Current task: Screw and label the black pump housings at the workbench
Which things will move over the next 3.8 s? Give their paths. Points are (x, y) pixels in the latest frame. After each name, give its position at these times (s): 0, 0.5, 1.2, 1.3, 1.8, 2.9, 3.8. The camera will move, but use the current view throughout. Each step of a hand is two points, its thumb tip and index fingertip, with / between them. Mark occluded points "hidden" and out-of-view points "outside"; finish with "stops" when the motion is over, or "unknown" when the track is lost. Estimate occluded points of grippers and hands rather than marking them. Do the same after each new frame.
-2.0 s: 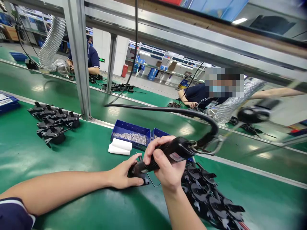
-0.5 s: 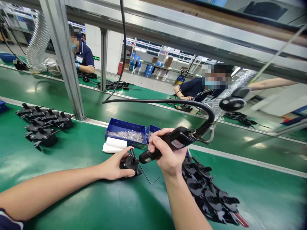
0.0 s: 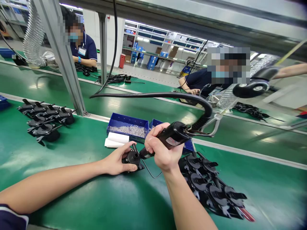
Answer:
black electric screwdriver: (166, 139) (171, 154) (162, 151) (158, 149) (151, 140) (153, 152) (138, 154)
black pump housing: (132, 160) (131, 160) (132, 161) (131, 162) (133, 169) (131, 172) (132, 175)
left hand: (137, 170)/(136, 144) (136, 170)/(137, 144) (137, 170)/(137, 146) (137, 174)/(138, 148) (140, 184)/(141, 154) (139, 185)/(142, 158) (140, 189)/(142, 161)
right hand: (147, 135)/(154, 135) (152, 145)/(160, 143) (144, 150)/(152, 148) (145, 145)/(151, 144) (141, 136)/(146, 135) (145, 139)/(153, 139) (134, 142)/(141, 144)

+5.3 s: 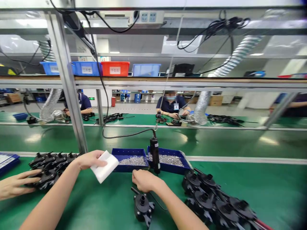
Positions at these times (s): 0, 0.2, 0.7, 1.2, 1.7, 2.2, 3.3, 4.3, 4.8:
white label roll: (105, 167) (110, 179) (122, 182) (119, 180) (121, 181) (123, 182) (123, 182) (112, 171) (117, 180)
black pump housing: (143, 208) (143, 208) (143, 208) (143, 208) (143, 208) (143, 208) (143, 208) (146, 202) (153, 205)
small silver label: hidden hidden hidden hidden hidden hidden (137, 140) (148, 164) (159, 163)
left hand: (110, 163)/(111, 160) (110, 184)/(115, 175) (122, 172)/(123, 165) (127, 160)/(125, 154) (124, 155)/(123, 159) (123, 155)/(125, 158) (125, 154)/(125, 154) (110, 148)/(112, 149) (153, 225)/(148, 193)
right hand: (137, 182)/(139, 181) (161, 166)/(160, 168) (154, 160)/(152, 161) (133, 158)/(131, 157) (133, 154)/(134, 161) (133, 157)/(132, 158) (135, 156)/(138, 143) (146, 188)/(151, 169) (157, 179)/(161, 166)

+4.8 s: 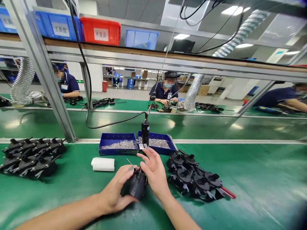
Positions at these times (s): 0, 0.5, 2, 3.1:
black pump housing: (137, 184) (125, 170) (129, 176) (126, 170)
small silver label: (141, 146) (133, 173) hidden hidden
small silver label: (146, 146) (140, 151) hidden (145, 148)
left hand: (137, 200)/(133, 175) (128, 176)/(122, 157) (134, 186)/(122, 160) (125, 168)/(131, 160)
right hand: (143, 161)/(148, 149) (137, 167)/(142, 154) (132, 181)/(132, 159) (143, 162)/(146, 151)

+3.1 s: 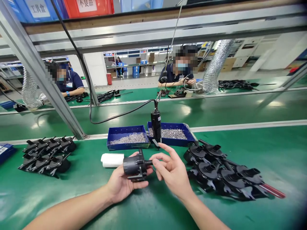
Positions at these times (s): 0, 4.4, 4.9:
right hand: (154, 158)/(158, 145) (151, 188)/(159, 168) unknown

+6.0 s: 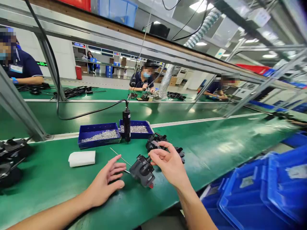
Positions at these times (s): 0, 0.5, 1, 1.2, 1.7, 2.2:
black pump housing: (143, 171) (125, 188) (117, 178) (117, 177) (116, 178) (125, 186)
small silver label: (155, 144) (133, 159) (126, 184) (120, 185) (118, 184) hidden
left hand: (124, 181)/(121, 157) (125, 194)/(115, 158) (121, 185)/(113, 156) (122, 184)/(114, 156) (120, 182)/(114, 156) (118, 193)/(123, 168)
right hand: (150, 152)/(157, 145) (137, 166)/(138, 161) (128, 178)/(129, 188) (123, 179)/(123, 187) (122, 181)/(121, 187) (118, 185)/(123, 170)

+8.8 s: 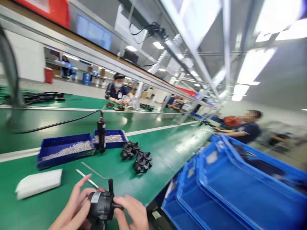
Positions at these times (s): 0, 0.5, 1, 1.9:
black pump housing: (102, 206) outside hidden hidden
black pump housing: (141, 165) (141, 165) (141, 164) (93, 204)
right hand: (120, 209)/(116, 200) outside (144, 160)/(143, 157) (106, 186)/(101, 179)

